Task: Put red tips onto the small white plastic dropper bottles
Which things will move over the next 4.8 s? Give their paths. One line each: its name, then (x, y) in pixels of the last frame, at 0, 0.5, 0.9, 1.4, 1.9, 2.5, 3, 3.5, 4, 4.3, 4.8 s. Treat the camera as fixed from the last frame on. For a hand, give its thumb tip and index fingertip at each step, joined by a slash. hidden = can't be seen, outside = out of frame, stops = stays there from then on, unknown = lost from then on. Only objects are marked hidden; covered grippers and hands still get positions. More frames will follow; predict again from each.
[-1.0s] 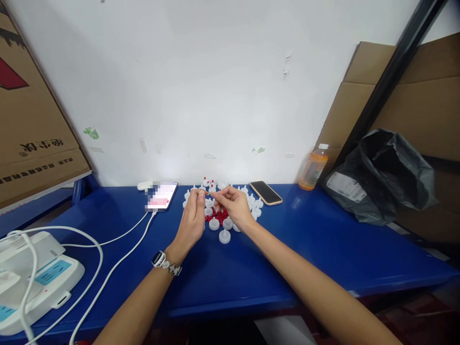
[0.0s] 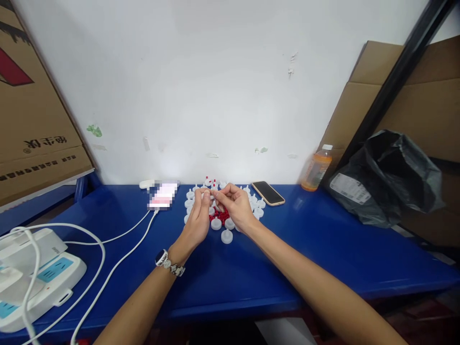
white plastic dropper cap: hidden hidden hidden (214, 192) (210, 199) (208, 200) (209, 198) stops
small red tip: hidden hidden hidden hidden hidden (219, 212) (220, 194) (220, 193) stops
left hand: (206, 193)/(212, 194) (203, 200)/(203, 204) (206, 202)/(205, 207) (207, 202)/(205, 207) (213, 203)/(212, 193) (213, 204)/(212, 196) (214, 201)/(214, 196) (212, 197)/(214, 194) (212, 197)/(214, 195) (214, 197)/(216, 197) (213, 197)/(214, 199)
right hand: (214, 190)/(222, 196) (214, 188)/(213, 189) (214, 188)/(214, 190) (214, 192)/(216, 192) (217, 192)/(217, 196) (221, 212)/(224, 215) (222, 192)/(225, 195) (220, 192)/(220, 197) (221, 192)/(226, 200) stops

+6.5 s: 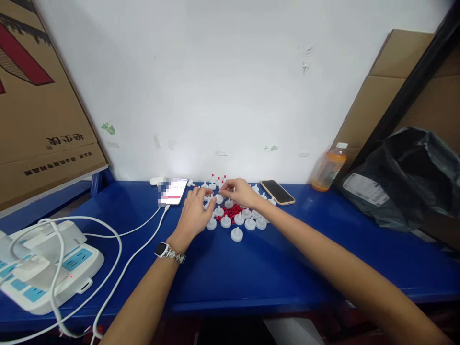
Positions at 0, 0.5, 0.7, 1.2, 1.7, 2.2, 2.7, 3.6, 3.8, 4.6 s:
small red tip: hidden hidden hidden hidden (218, 194) (219, 185) (229, 193) (222, 191) (221, 183) hidden
left hand: (216, 198)/(214, 195) (225, 198)/(225, 192) (227, 199)/(226, 195) (222, 196)/(222, 193) (216, 194)/(216, 191) (212, 192)/(213, 190) (220, 192)/(223, 195) (214, 190)/(219, 187) (207, 191)/(206, 190) (209, 197)/(207, 194)
right hand: (220, 193)/(221, 195) (236, 199)/(237, 199) (235, 200)/(236, 200) (226, 194)/(227, 194) (218, 198)/(221, 196) (221, 188)/(220, 188) (230, 192)/(232, 196) (221, 188)/(228, 194) (221, 186)/(224, 189) (215, 179)/(217, 182)

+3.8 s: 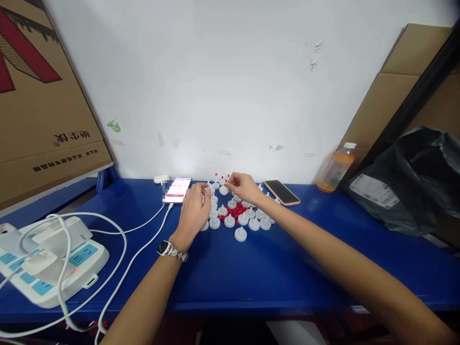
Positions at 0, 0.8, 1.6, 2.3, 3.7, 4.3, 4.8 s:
white plastic dropper cap: hidden (208, 195) (222, 197) (223, 197) (224, 187) hidden hidden
small red tip: hidden hidden hidden (234, 209) (227, 181) hidden hidden
left hand: (211, 189)/(210, 188) (213, 196)/(211, 192) (229, 202)/(225, 194) (229, 200)/(226, 193) (214, 188)/(214, 188) (218, 196)/(217, 201) (228, 197)/(227, 190)
right hand: (225, 185)/(228, 188) (219, 178)/(221, 181) (235, 215)/(238, 218) (236, 210)/(240, 213) (226, 183)/(230, 187) (227, 191)/(229, 191) (234, 190)/(232, 194)

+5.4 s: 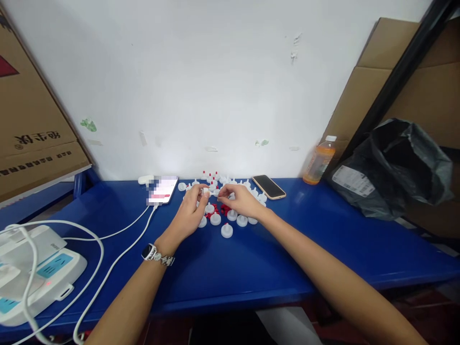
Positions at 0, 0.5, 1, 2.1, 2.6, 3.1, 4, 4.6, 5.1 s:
white plastic dropper cap: (206, 192) (210, 192) (210, 193) (198, 183) hidden hidden hidden hidden hidden
small red tip: hidden hidden hidden hidden hidden (222, 209) (218, 190) stops
left hand: (208, 193)/(210, 189) (212, 193)/(214, 196) (209, 192)/(215, 195) (198, 200)/(198, 205) (209, 196)/(206, 186) (216, 200)/(215, 191) (210, 193)/(212, 189) (207, 190)/(209, 192) (204, 191)/(213, 194)
right hand: (218, 199)/(219, 200) (219, 194)/(224, 196) (214, 193)/(223, 199) (198, 183)/(199, 182) (213, 182)/(215, 188) (222, 210)/(225, 210) (220, 191)/(219, 189) (219, 190)/(223, 193) (217, 192)/(223, 196)

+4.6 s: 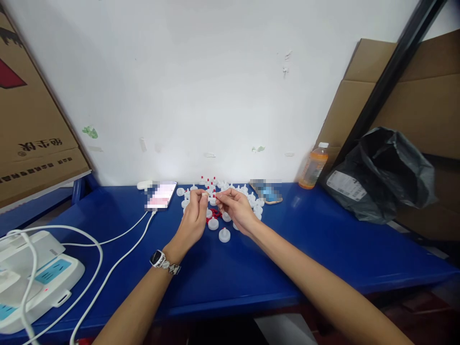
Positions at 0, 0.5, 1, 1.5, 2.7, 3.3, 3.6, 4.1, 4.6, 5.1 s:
white plastic dropper cap: hidden hidden hidden hidden (197, 187) (203, 196) (202, 195) (203, 195) (201, 196) (209, 200)
small red tip: hidden hidden hidden hidden hidden (217, 212) (217, 199) (211, 197) (206, 193) (207, 191)
left hand: (205, 195)/(207, 197) (202, 197)/(211, 199) (202, 195)/(212, 198) (186, 189)/(195, 195) (197, 198)/(193, 187) (204, 197)/(209, 192) (203, 196)/(208, 191) (203, 195)/(210, 199) unknown
right hand: (217, 195)/(221, 198) (215, 197)/(221, 201) (211, 198)/(219, 201) (218, 197)/(216, 199) (199, 185)/(200, 186) (218, 215)/(219, 215) (217, 204)/(218, 205) (212, 197)/(217, 200) (205, 193)/(215, 198) (207, 196)/(208, 197)

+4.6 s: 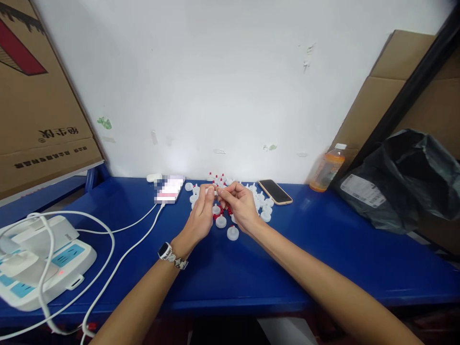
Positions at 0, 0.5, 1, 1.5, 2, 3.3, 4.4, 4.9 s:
white plastic dropper cap: hidden hidden (208, 193) (220, 197) (211, 193) (218, 193) (222, 196) hidden
small red tip: hidden hidden hidden hidden (227, 210) (223, 192) (221, 186) hidden
right hand: (217, 188)/(226, 194) (215, 192)/(216, 193) (231, 220)/(236, 215) (224, 192)/(228, 202) (230, 212)/(231, 214) (224, 194)/(229, 199) (222, 192)/(222, 193) (221, 189)/(220, 190)

